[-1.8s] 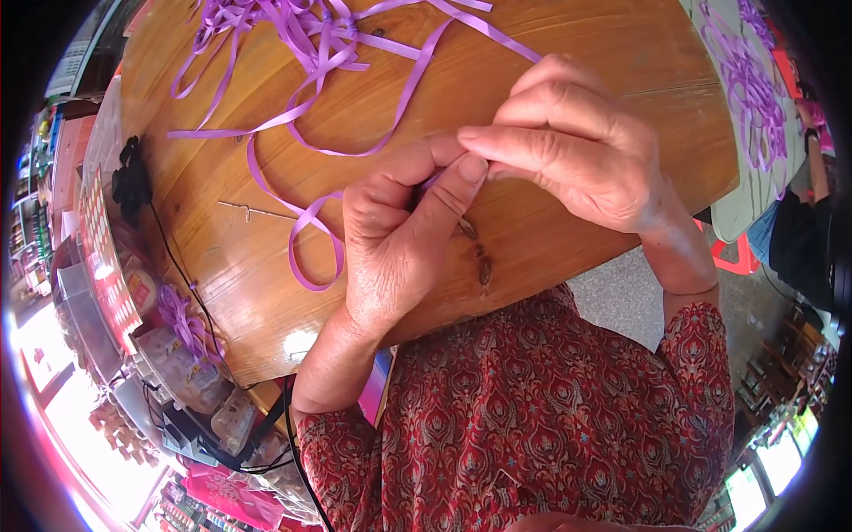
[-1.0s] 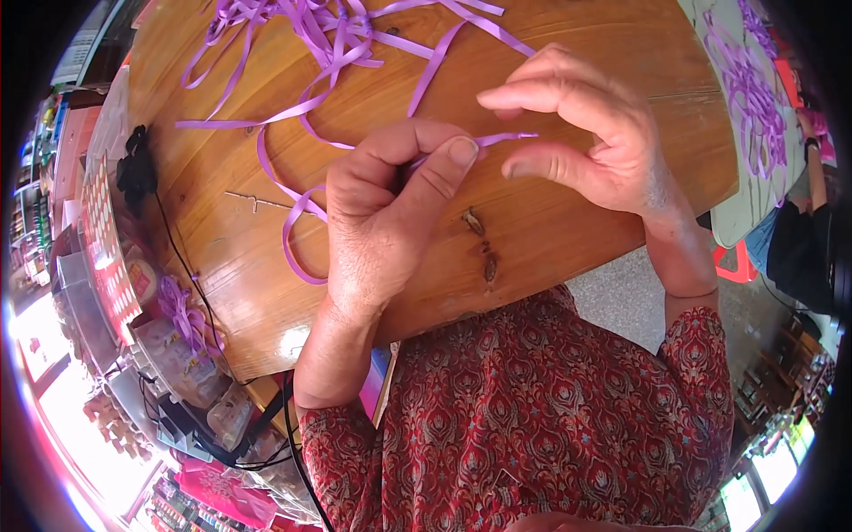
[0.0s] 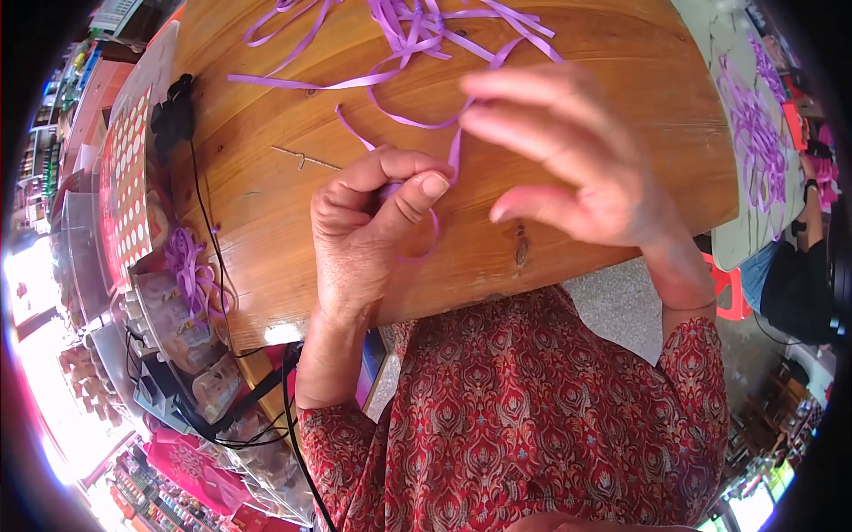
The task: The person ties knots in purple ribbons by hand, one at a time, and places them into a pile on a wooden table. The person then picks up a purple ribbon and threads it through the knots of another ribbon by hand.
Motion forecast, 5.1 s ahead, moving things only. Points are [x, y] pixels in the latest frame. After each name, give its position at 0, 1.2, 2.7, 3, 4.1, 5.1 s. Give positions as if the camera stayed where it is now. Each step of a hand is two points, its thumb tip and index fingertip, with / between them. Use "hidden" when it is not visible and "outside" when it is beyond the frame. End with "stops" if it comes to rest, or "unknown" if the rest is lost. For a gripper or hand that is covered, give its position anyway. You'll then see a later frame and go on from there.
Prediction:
purple ribbon with clasp: [450, 170] [465, 127] [530, 155] [515, 162] [498, 148] [494, 175]
left hand: [435, 180]/[439, 161] [268, 196]/[266, 197] [366, 155]/[366, 123] [405, 168]/[404, 144] [505, 167]/[493, 124] [460, 161]/[453, 114]
right hand: [508, 201]/[479, 108] [646, 114]/[640, 101] [725, 99]/[719, 74] [591, 119]/[581, 72] [513, 154]/[502, 66] [526, 149]/[497, 105]

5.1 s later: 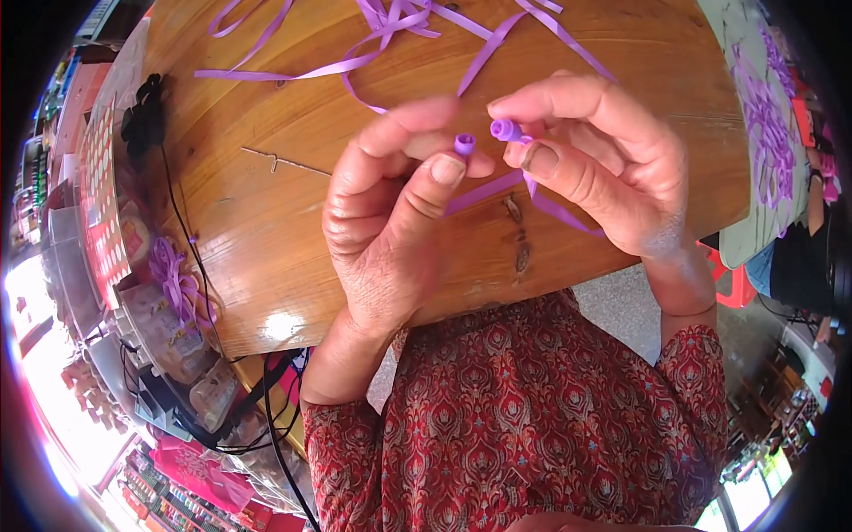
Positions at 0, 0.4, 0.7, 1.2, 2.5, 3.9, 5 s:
purple ribbon with clasp: [495, 186] [490, 189] [491, 195] [490, 193] [510, 188] [542, 200] [562, 253]
left hand: [452, 168]/[442, 109] [462, 170]/[450, 124] [465, 170]/[469, 132] [480, 163]/[483, 137] [502, 204]/[491, 185] [522, 216]/[518, 189] [550, 258]/[548, 245]
right hand: [534, 154]/[498, 98] [528, 151]/[499, 117] [518, 168]/[501, 126] [530, 156]/[512, 131] [539, 183]/[529, 168] [560, 247]/[545, 181] [564, 281]/[540, 219]

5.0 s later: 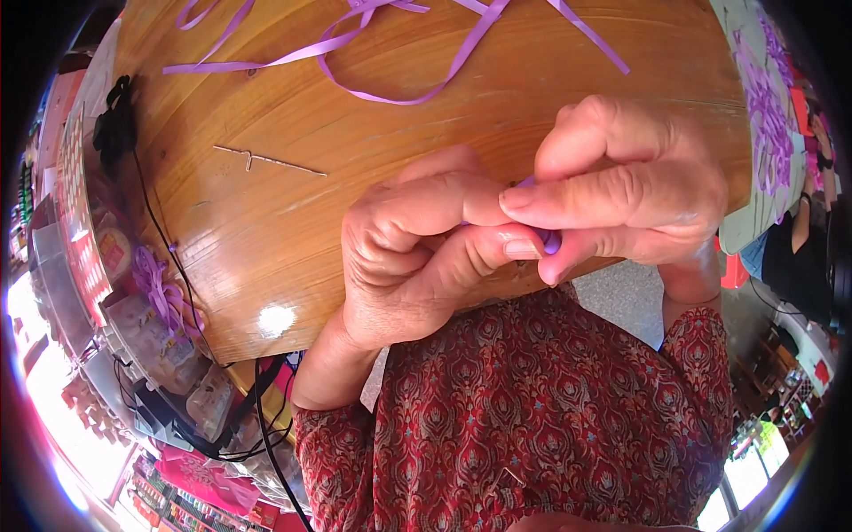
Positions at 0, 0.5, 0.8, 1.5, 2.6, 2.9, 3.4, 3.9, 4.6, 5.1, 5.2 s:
purple ribbon with clasp: [549, 239] [525, 201] [523, 204] [547, 227] [540, 196] [541, 200] [574, 191] [528, 181] [673, 132] hidden hidden
left hand: [535, 245]/[532, 230] [534, 255]/[530, 236] [539, 270]/[535, 250] [541, 247]/[541, 231] [536, 212]/[539, 202] [539, 223]/[534, 203] [566, 264]/[550, 253] [450, 146]/[534, 171] [412, 125]/[414, 98] [418, 116]/[425, 105] [426, 115]/[435, 108]
right hand: [552, 270]/[520, 201] [545, 277]/[527, 230] [545, 289]/[533, 241] [546, 281]/[524, 206] [550, 221]/[559, 170] [555, 225]/[553, 169] [566, 238]/[580, 232] [548, 212]/[535, 141] [704, 143]/[711, 115] unknown

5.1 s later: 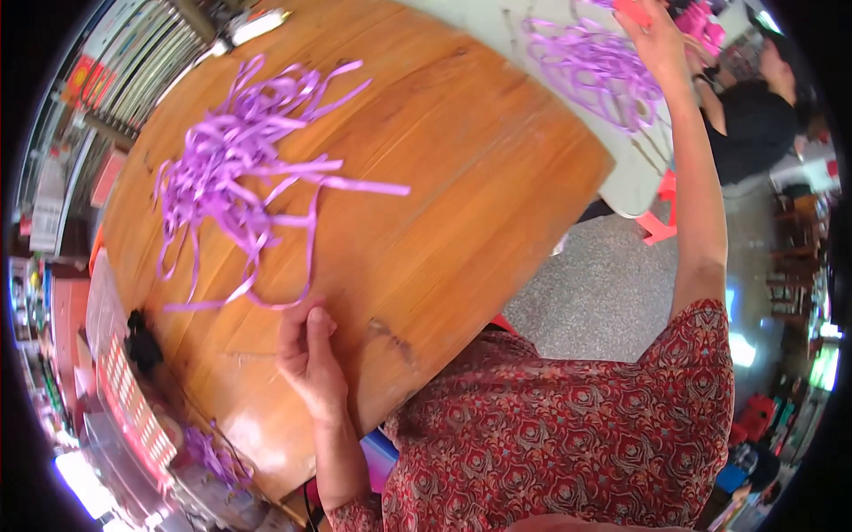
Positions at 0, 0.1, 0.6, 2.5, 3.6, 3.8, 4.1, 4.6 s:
purple ribbon with clasp: [282, 306] [282, 306] [286, 316] [238, 336] [245, 336] [251, 336] [254, 338] [258, 340]
left hand: [317, 312]/[318, 303] [322, 309]/[324, 301] [242, 340]/[253, 331] [314, 311]/[323, 308] [330, 316]/[321, 305] [334, 315]/[326, 307] [338, 308]/[332, 305] [328, 321]/[327, 313]
right hand: [629, 12]/outside [566, 40]/[562, 22] [324, 257]/[311, 249] [350, 270]/[315, 259] [348, 310]/[316, 307] [352, 300]/[315, 298] [351, 300]/[320, 298] [356, 313]/[327, 306]

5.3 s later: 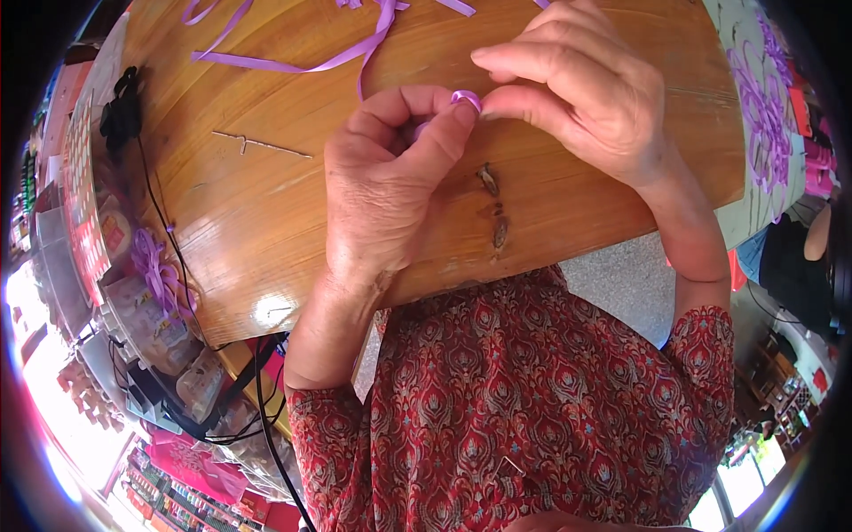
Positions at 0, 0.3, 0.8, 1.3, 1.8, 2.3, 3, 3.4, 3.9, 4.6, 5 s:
purple ribbon with clasp: [366, 64] [362, 68] [381, 58] [381, 54] [384, 52] [387, 56] [383, 55] [378, 65] [381, 44] [448, 87] [420, 100]
left hand: [466, 115]/[461, 111] [465, 112]/[456, 103] [453, 121]/[452, 97] [441, 114]/[459, 96] [467, 138]/[468, 104] [480, 146]/[478, 113] [477, 139]/[478, 121] [484, 159]/[478, 158] [513, 240]/[506, 222] [157, 153]/[135, 132] [555, 135]/[547, 85]
right hand: [521, 122]/[494, 64] [486, 120]/[483, 98] [499, 104]/[489, 106] [495, 111]/[486, 88] [507, 129]/[505, 110] [525, 112]/[523, 98] [520, 166]/[482, 92] [548, 156]/[542, 124] [464, 194]/[441, 140] [608, 102]/[600, 83] [588, 129]/[585, 78]

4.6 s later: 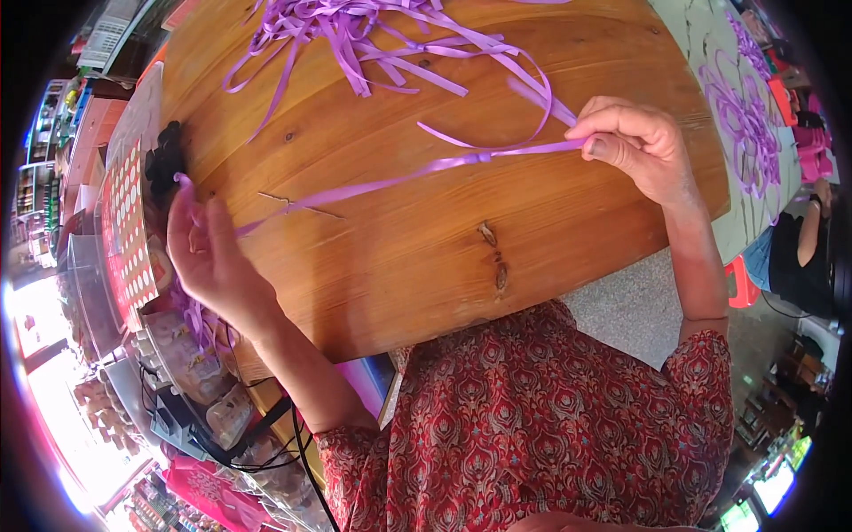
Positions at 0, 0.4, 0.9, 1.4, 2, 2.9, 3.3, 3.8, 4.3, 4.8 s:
purple ribbon with clasp: [446, 164] [424, 177] [371, 168] [495, 158] [483, 168] [471, 174] [470, 156] [478, 172] [465, 184] [469, 178]
left hand: [215, 206]/[194, 184] [527, 194]/[521, 153] [467, 164]/[456, 120] [486, 178]/[486, 165] [469, 195]/[468, 174] [474, 178]/[468, 157] [482, 179]/[478, 157] [477, 180]/[480, 170] [469, 189]/[471, 186] [470, 181]/[470, 176]
right hand: [581, 155]/[573, 139] [549, 186]/[540, 148] [522, 182]/[509, 161] [532, 160]/[533, 139] [537, 159]/[507, 120] [503, 199]/[476, 182] [500, 172]/[477, 154] [497, 188]/[475, 162] [505, 204]/[477, 183] [501, 191]/[496, 157]

